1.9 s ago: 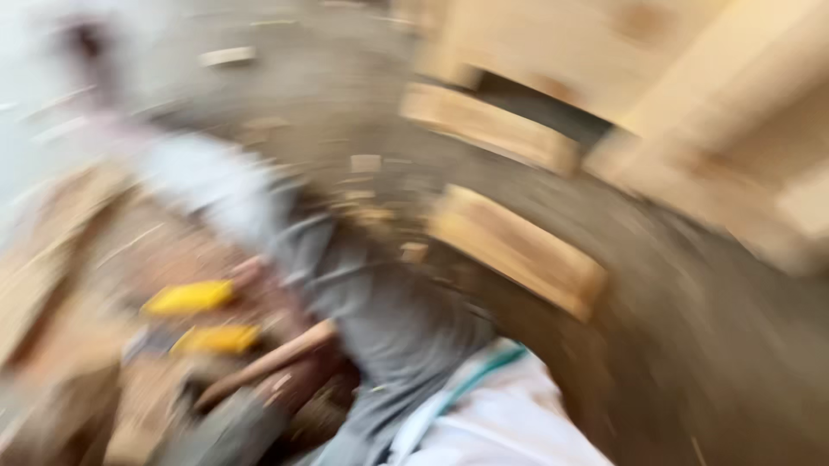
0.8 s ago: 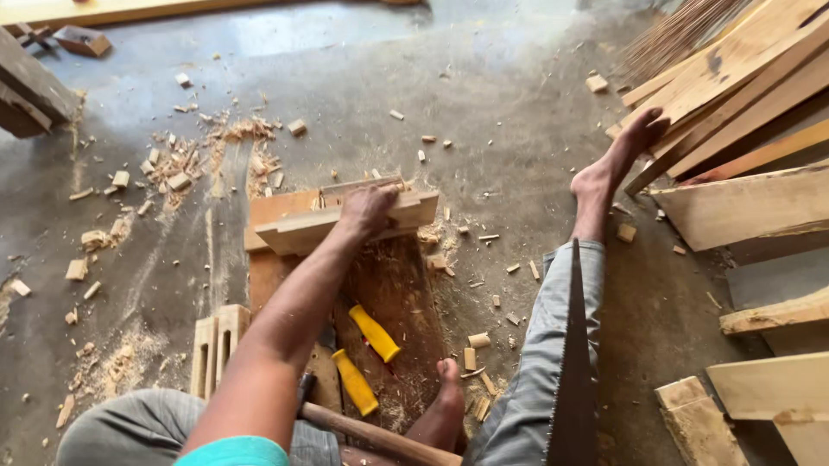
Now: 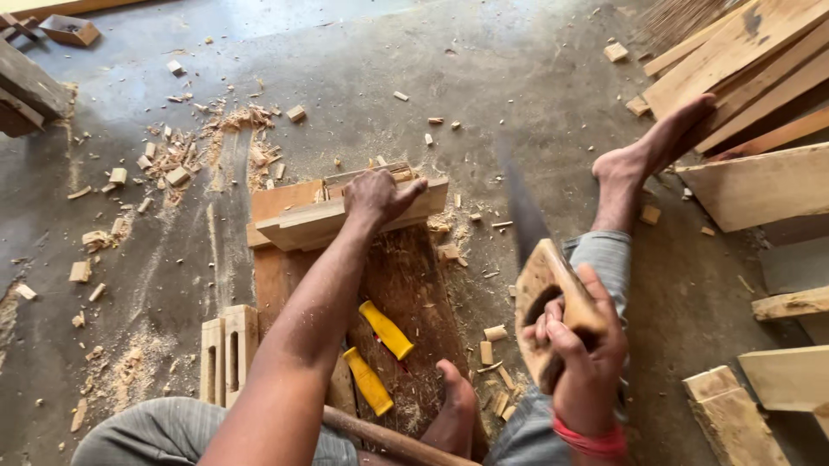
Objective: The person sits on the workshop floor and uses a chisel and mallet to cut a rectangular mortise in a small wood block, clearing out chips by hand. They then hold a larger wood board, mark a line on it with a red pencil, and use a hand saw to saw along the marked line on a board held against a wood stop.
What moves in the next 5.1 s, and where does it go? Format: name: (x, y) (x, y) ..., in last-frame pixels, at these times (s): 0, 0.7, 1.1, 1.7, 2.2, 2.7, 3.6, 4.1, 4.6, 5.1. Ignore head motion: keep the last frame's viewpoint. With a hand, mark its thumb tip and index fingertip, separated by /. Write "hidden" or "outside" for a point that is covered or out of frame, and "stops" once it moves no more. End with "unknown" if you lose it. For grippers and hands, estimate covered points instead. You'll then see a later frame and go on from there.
hand saw with wooden handle: (538, 252) (471, 271) (462, 268) (453, 259) (463, 317) (434, 207) (466, 324) (458, 331) (430, 217) (424, 180)
left hand: (428, 180)/(387, 200) (425, 182)/(388, 194) (424, 184)/(384, 201) (427, 189)/(387, 206) (413, 213)/(383, 207) stops
right hand: (552, 327)/(576, 274) (488, 344)/(507, 307) (491, 320)/(510, 280) (655, 105)/(711, 99) (642, 112)/(707, 99) (635, 113)/(709, 97) (635, 121)/(705, 100) (638, 120)/(705, 100) (647, 118)/(713, 100) (637, 110)/(707, 90)

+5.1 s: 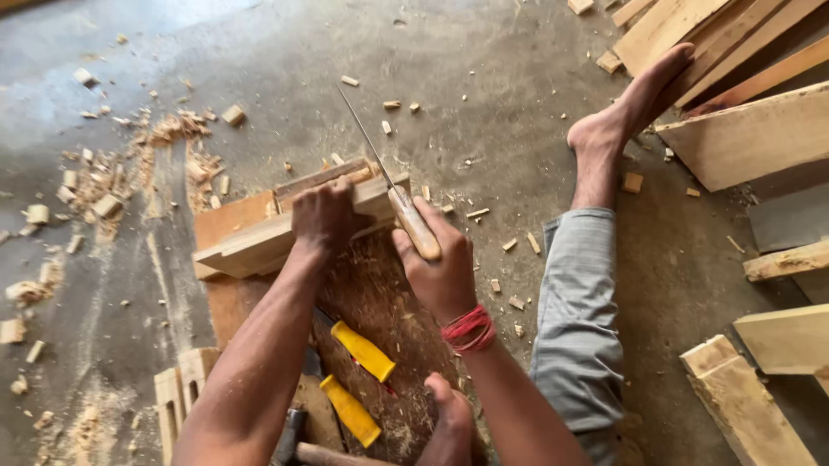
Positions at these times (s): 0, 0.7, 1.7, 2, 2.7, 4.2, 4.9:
hand saw with wooden handle: (385, 177) (378, 165) (443, 342) (387, 176) (407, 213) hidden hidden
right hand: (610, 72)/(687, 43) (645, 66)/(696, 59) (620, 71)/(690, 48) (620, 65)/(688, 45) (626, 53)/(701, 29) unknown

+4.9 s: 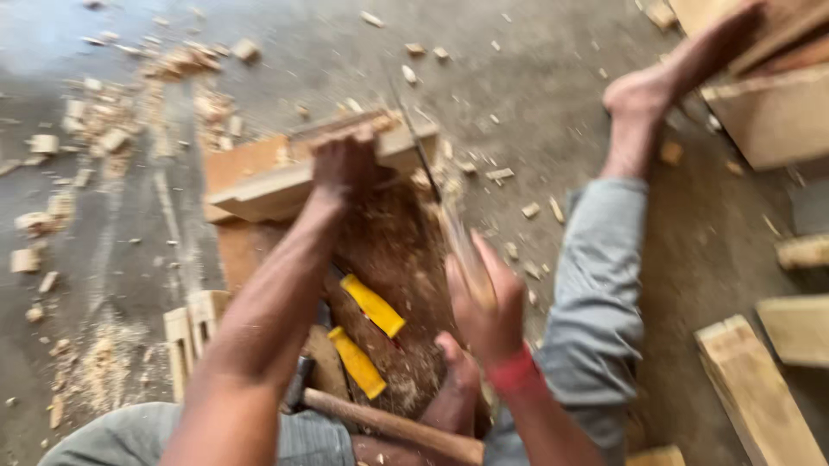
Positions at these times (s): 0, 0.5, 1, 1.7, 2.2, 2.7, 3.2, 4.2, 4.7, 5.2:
hand saw with wooden handle: hidden hidden (425, 154) (515, 321) (608, 307) (530, 310) (524, 309) (452, 266) (446, 267) (421, 185)
pale wood board with tenon ends: (325, 177) (326, 176) (329, 181) (323, 168) (310, 113) (296, 213) (297, 213) (316, 182) stops
left hand: (398, 165)/(365, 146) (395, 159)/(367, 145) (398, 171)/(373, 144) (401, 161)/(361, 147) (327, 92)/(279, 66) (225, 197)/(233, 207) (364, 216)/(325, 163) (406, 132)/(361, 158) (407, 132)/(359, 156) (407, 141)/(375, 151)

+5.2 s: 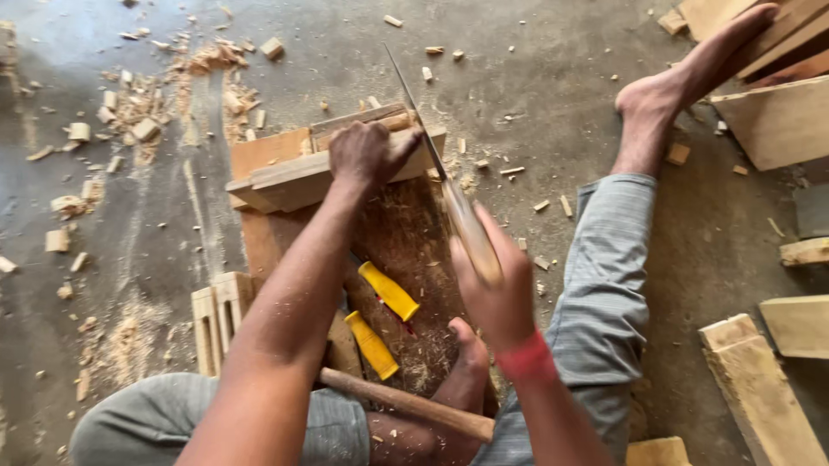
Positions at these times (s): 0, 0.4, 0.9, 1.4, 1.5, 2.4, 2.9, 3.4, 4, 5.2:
hand saw with wooden handle: (442, 175) (434, 156) (491, 293) (465, 252) (481, 294) (417, 117) (432, 146) (485, 280) (494, 289) (487, 281)
left hand: (427, 135)/(396, 144) (426, 146)/(387, 140) (413, 148)/(377, 138) (410, 153)/(382, 135) (411, 151)/(382, 135) (408, 158)/(381, 136) (408, 153)/(383, 130) (405, 139)/(382, 127) (410, 140)/(380, 137) (411, 136)/(379, 139)
right hand: (539, 126)/(572, 97) (642, 46)/(698, 25) (687, 20)/(767, 3) (683, 25)/(769, 10) (688, 23)/(774, 9) (657, 44)/(741, 22) (658, 36)/(747, 10) (664, 32)/(764, 1) (666, 27)/outside (694, 10)/outside

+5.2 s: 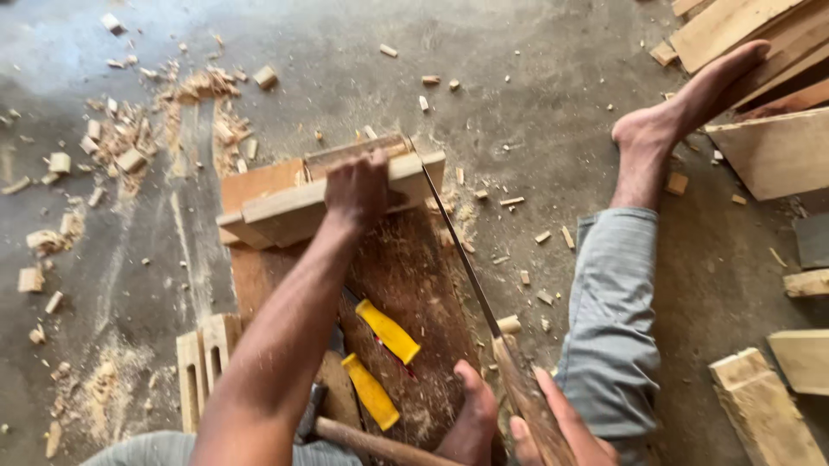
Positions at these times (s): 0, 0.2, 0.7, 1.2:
hand saw with wooden handle: (490, 317) (423, 161) (464, 262) (430, 186)
left hand: (409, 169)/(376, 172) (409, 184)/(379, 173) (408, 190)/(376, 171) (407, 213)/(385, 182)
right hand: (695, 48)/(779, 35) (685, 53)/(770, 40) (626, 88)/(684, 63) (443, 245)/(465, 211)

